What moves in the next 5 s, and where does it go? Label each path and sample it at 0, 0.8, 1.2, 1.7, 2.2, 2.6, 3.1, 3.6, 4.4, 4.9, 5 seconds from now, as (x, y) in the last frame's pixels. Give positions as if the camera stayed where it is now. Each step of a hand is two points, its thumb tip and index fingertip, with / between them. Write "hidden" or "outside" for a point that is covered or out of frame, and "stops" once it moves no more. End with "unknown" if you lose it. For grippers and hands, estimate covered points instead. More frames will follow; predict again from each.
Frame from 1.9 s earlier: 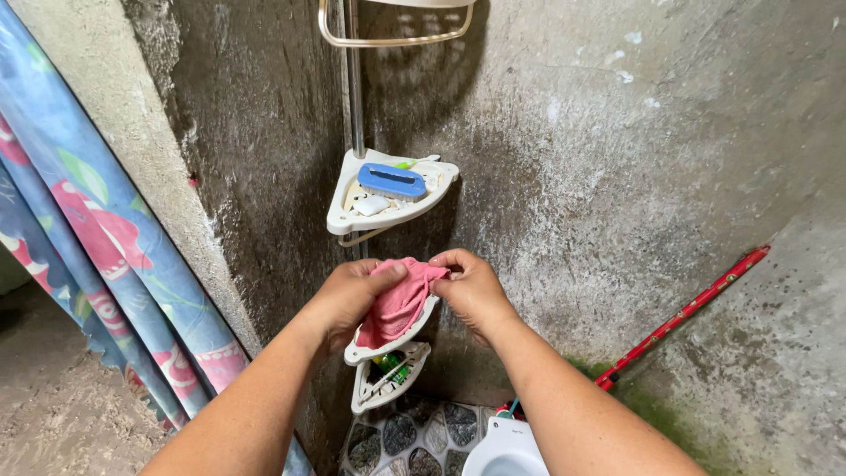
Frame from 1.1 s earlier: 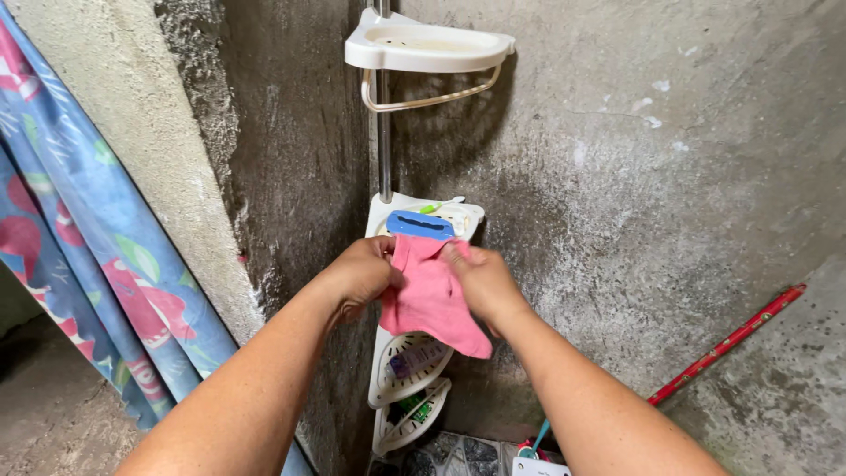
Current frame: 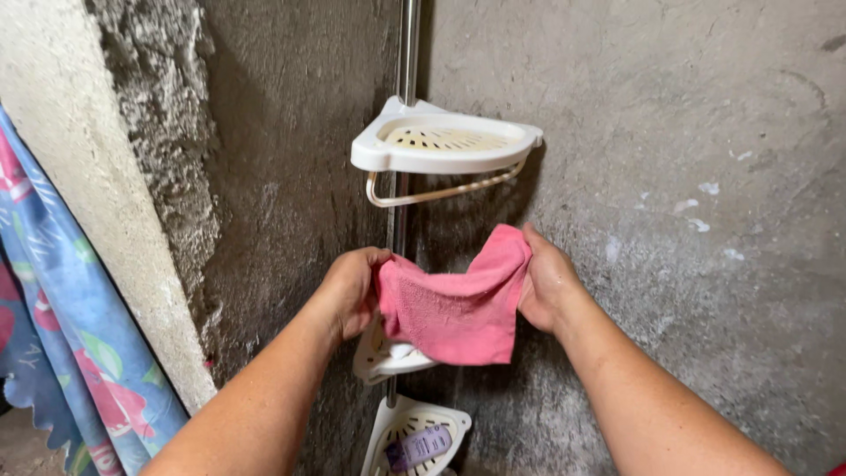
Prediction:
pink cloth: (453, 307) (438, 275) (449, 269) (448, 221) (444, 237) (446, 237) (441, 244) (445, 239) (450, 237) stops
left hand: (388, 249)/(408, 263) (443, 239)/(437, 248) (442, 248)/(432, 237) (432, 209)/(427, 196) (406, 205)/(410, 188) (411, 201)/(409, 207) (409, 204)/(407, 203) (407, 213)/(404, 209) (400, 218)/(407, 198) (397, 219)/(397, 200) (394, 223)/(398, 201)
right hand: (527, 226)/(493, 241) (470, 195)/(455, 182) (484, 208)/(471, 200) (500, 183)/(489, 174) (493, 181)/(481, 177) (490, 186)/(474, 172) (476, 183)/(488, 186) (476, 224)/(483, 197) (490, 189)/(479, 164) (504, 179)/(506, 175) (510, 183)/(510, 176)

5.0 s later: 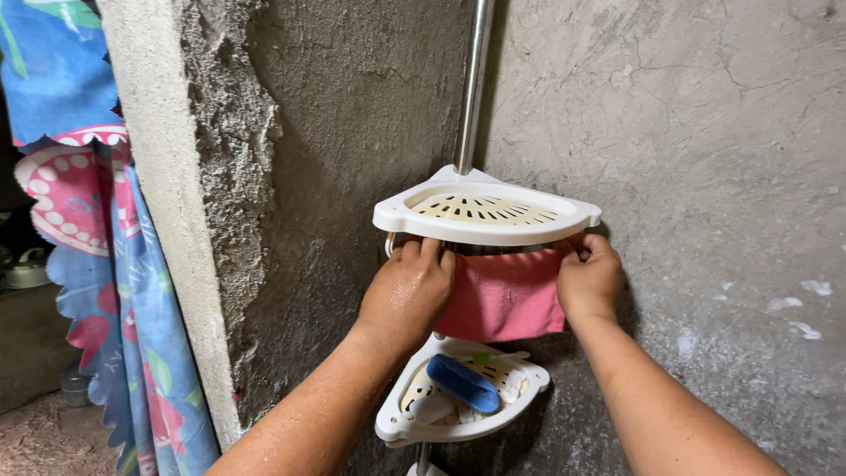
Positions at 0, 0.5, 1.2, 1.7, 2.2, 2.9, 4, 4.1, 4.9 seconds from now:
left hand: (428, 285)/(435, 261) (437, 284)/(461, 251) (425, 351)/(454, 322) (449, 393)/(448, 381) (434, 375)/(437, 366) (452, 359)/(434, 334) (433, 324)/(426, 322) (435, 328)/(424, 320) (445, 351)/(446, 355)
right hand: (569, 248)/(569, 239) (549, 271)/(545, 266) (509, 342)/(501, 298) (515, 371)/(506, 354) (503, 352)/(505, 356) (503, 353)/(504, 341) (539, 327)/(533, 334) (539, 335)/(534, 333) (508, 363)/(503, 361)

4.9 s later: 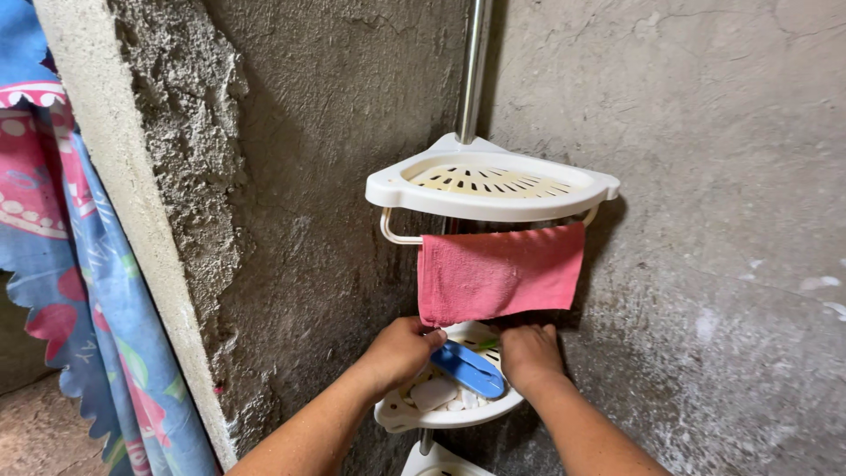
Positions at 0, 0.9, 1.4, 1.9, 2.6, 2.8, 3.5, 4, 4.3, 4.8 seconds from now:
blue scrub brush: (467, 369) (467, 369) (455, 360) (460, 359) (512, 441) (501, 474) outside (454, 452) (450, 455) (437, 455)
green and white toothbrush: (486, 345) (463, 355) (425, 372) (401, 380) (449, 464) outside (428, 469) (427, 457) (423, 463) (418, 465)
left hand: (442, 333)/(443, 337) (430, 371)/(425, 343) (384, 410)/(390, 405) (377, 422)/(382, 408) outside outside outside outside/(418, 471) outside (411, 475)/(420, 461)
right hand: (511, 348)/(505, 345) (490, 363)/(484, 356) (471, 362)/(471, 343) (471, 367)/(483, 356) (508, 467)/(502, 451) outside outside (445, 461)/(453, 450) (432, 467)/(446, 456) (432, 459)/(437, 446)

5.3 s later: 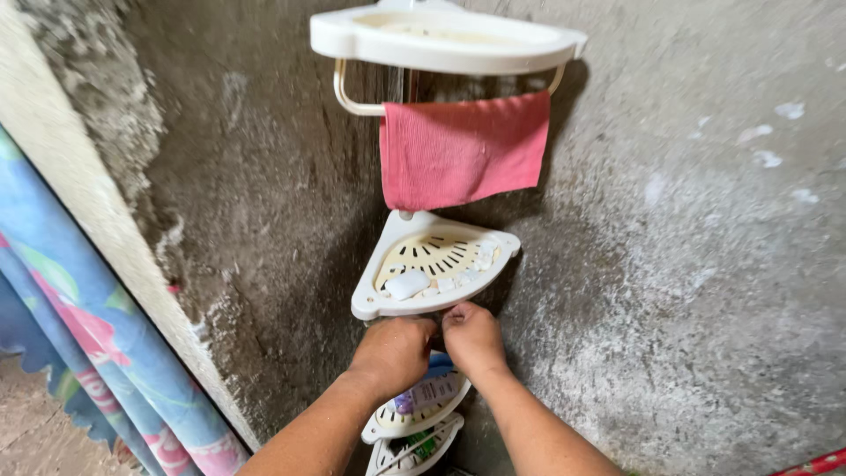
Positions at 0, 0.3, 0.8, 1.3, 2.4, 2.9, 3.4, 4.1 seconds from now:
white soap pieces: (422, 284) (422, 284) (422, 284) (450, 278) (437, 268) (435, 252) (433, 261) (463, 294)
left hand: (422, 349)/(431, 344) (420, 328)/(428, 321) (418, 297)/(424, 275) (432, 285)/(432, 274) (443, 286)/(437, 262) (433, 264)/(437, 239) (446, 270)/(446, 250) (451, 302)/(460, 261)
right hand: (448, 318)/(446, 317) (478, 294)/(475, 293) (481, 267)/(484, 237) (462, 271)/(473, 247) (452, 291)/(450, 274) (438, 260)/(433, 260) (436, 234)/(426, 245) (467, 265)/(457, 265)

